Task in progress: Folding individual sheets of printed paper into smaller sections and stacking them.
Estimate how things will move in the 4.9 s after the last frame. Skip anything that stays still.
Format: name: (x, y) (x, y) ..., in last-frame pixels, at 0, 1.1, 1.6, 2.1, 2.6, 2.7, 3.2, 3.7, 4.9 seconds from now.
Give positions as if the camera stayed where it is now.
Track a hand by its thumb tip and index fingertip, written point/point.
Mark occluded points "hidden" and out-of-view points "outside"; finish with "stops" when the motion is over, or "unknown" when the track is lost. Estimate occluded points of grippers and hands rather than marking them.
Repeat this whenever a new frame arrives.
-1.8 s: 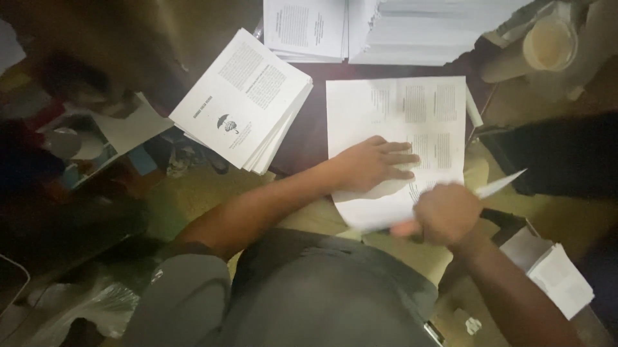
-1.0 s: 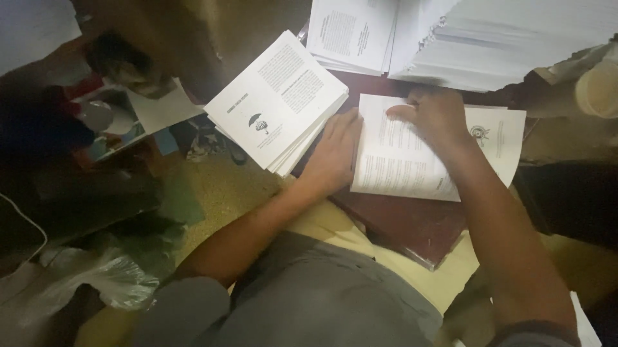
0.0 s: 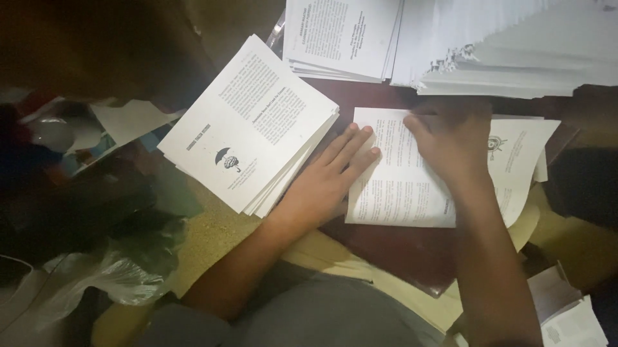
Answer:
left hand: (357, 195)/(379, 150) (350, 197)/(376, 147) (348, 195)/(372, 148) (350, 197)/(374, 147) (343, 192)/(372, 149) (340, 189)/(369, 152) (389, 145)/(377, 137) (388, 153)/(417, 130) (416, 167)/(429, 153)
right hand: (405, 113)/(418, 110) (403, 114)/(411, 114) (402, 112)/(411, 113) (400, 115)/(409, 115) (399, 110)/(406, 111) (398, 109)/(406, 108) (421, 118)/(436, 114) (550, 124)/(547, 140) (415, 200)/(408, 201)

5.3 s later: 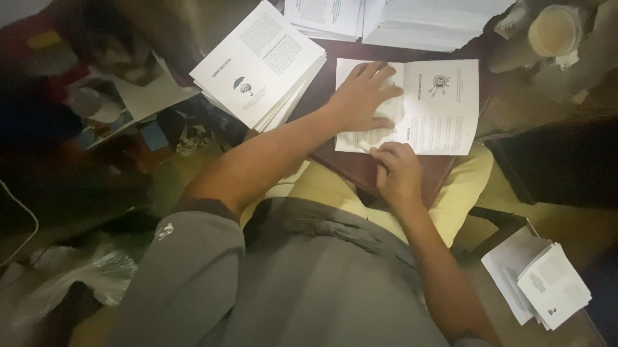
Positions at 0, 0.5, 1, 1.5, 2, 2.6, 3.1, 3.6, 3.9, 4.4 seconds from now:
printed paper sheet with target illustration: (406, 107) (407, 108) (406, 109) (404, 108) (401, 107) (393, 106) (387, 107) stops
left hand: (391, 124)/(399, 92) (395, 126)/(410, 93) (393, 125)/(409, 93) (384, 107)/(406, 94) (389, 120)/(405, 95) (384, 121)/(397, 92) (378, 120)/(389, 90) (379, 118)/(391, 90) (380, 122)/(394, 96) (396, 117)/(414, 96)
right hand: (385, 161)/(372, 154) (357, 160)/(348, 151) (338, 182)/(334, 184) (355, 154)/(356, 147) (414, 156)/(420, 150) (379, 155)/(384, 148) (470, 153)/(474, 150) (462, 146)/(460, 146) (456, 124)/(459, 120) (391, 155)/(388, 143)

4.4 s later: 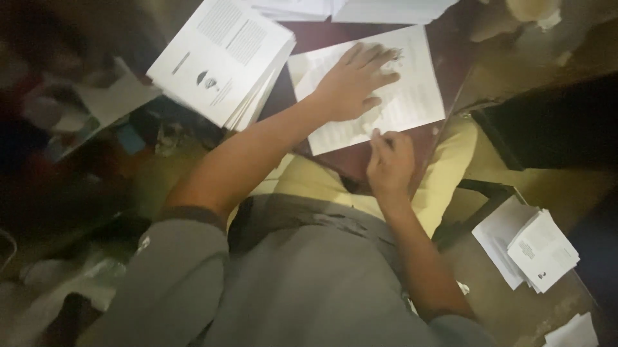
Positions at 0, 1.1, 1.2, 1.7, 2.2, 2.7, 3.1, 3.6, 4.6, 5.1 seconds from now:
printed paper sheet with target illustration: (367, 91) (367, 103) (368, 107) (393, 150) (433, 141) (435, 155) (427, 165) stops
white folding stick: hidden (465, 48) (480, 53) (532, 95) stops
left hand: (380, 101)/(398, 77) (380, 119)/(389, 61) (380, 121)/(390, 66) (405, 148)/(396, 107) (398, 127)/(387, 82) (400, 140)/(392, 135) (386, 141)/(383, 151) (374, 144)/(377, 147) (377, 142)/(383, 148) (372, 142)/(377, 149)
right hand: (378, 142)/(373, 130) (456, 60)/(460, 62) (459, 61)/(467, 60) (425, 169)/(439, 169) (482, 179)/(487, 176) (476, 192)/(474, 187) (473, 193)/(458, 196) stops

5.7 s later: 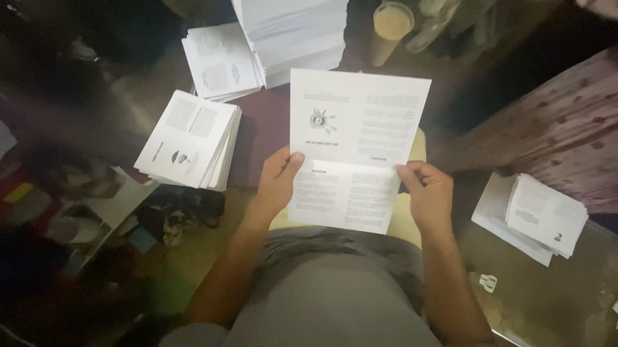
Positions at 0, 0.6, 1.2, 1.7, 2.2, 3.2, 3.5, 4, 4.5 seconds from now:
printed paper sheet with target illustration: (351, 156) (352, 157) (347, 189) (349, 200) (353, 179) (349, 141) (343, 140) (341, 134) (310, 161)
left hand: (302, 153)/(311, 155) (300, 156)/(314, 159) (296, 169)/(310, 169) (307, 185)/(316, 175) (320, 179)/(323, 169) (338, 199)/(343, 200) (339, 196)/(337, 200) (333, 177)/(315, 128) (358, 174)/(352, 172)
right hand: (397, 165)/(393, 173) (402, 164)/(397, 167) (402, 179)/(401, 176) (406, 183)/(395, 182) (391, 182)/(401, 189) (404, 176)/(410, 154) (413, 170)/(418, 150) (384, 145)/(382, 141) (362, 115)/(357, 116)

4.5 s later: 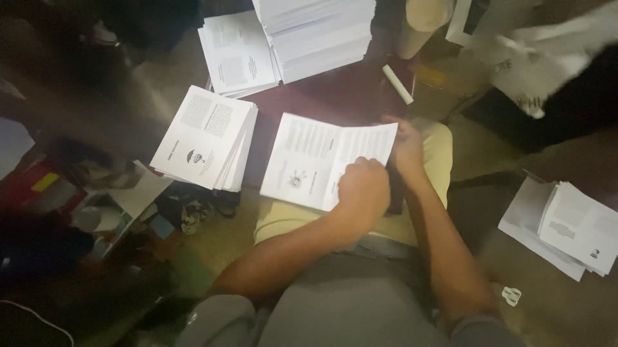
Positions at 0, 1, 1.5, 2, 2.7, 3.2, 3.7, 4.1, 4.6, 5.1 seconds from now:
printed paper sheet with target illustration: (326, 164) (317, 140) (313, 135) (314, 130) (313, 129) (312, 132) (317, 134) stops
left hand: (378, 181)/(371, 178) (309, 136)/(297, 139) (312, 133)/(294, 130) (313, 131)/(295, 123) (314, 130)/(295, 121) (312, 131)/(294, 122) (310, 137)/(288, 128) (311, 139)/(289, 103) (312, 141)/(292, 115) (313, 141)/(295, 103)
right hand: (385, 116)/(379, 117) (330, 175)/(334, 146) (356, 134)/(333, 129) (347, 134)/(339, 132) (348, 134)/(342, 133) (349, 139)/(341, 137) (335, 157)/(344, 141) stops

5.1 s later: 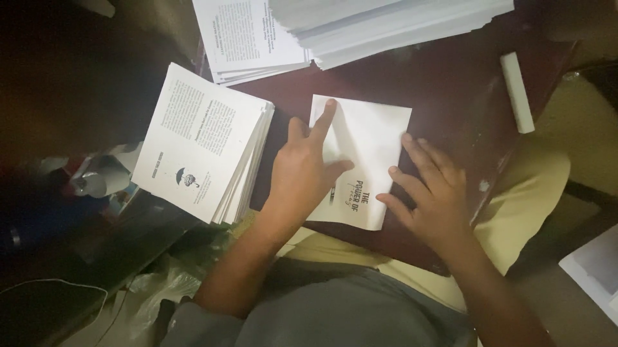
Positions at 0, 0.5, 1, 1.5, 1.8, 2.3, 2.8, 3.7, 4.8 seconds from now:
white folding stick: (517, 93) (517, 93) (517, 93) (517, 93) (517, 93) (517, 93) (517, 93) (506, 68) (448, 66)
left hand: (350, 165)/(331, 103) (350, 164)/(331, 99) (352, 161)/(330, 96) (352, 160)/(331, 96) (353, 162)/(332, 98) (351, 162)/(330, 97) (352, 162)/(330, 96) (341, 168)/(346, 135) (339, 170)/(343, 131)
right hand: (376, 192)/(394, 176) (379, 192)/(393, 175) (382, 195)/(393, 168) (381, 194)/(394, 168) (381, 194)/(393, 168) (381, 193)/(391, 169) (388, 197)/(394, 180) (458, 115)/(471, 111) (455, 99)/(487, 74)

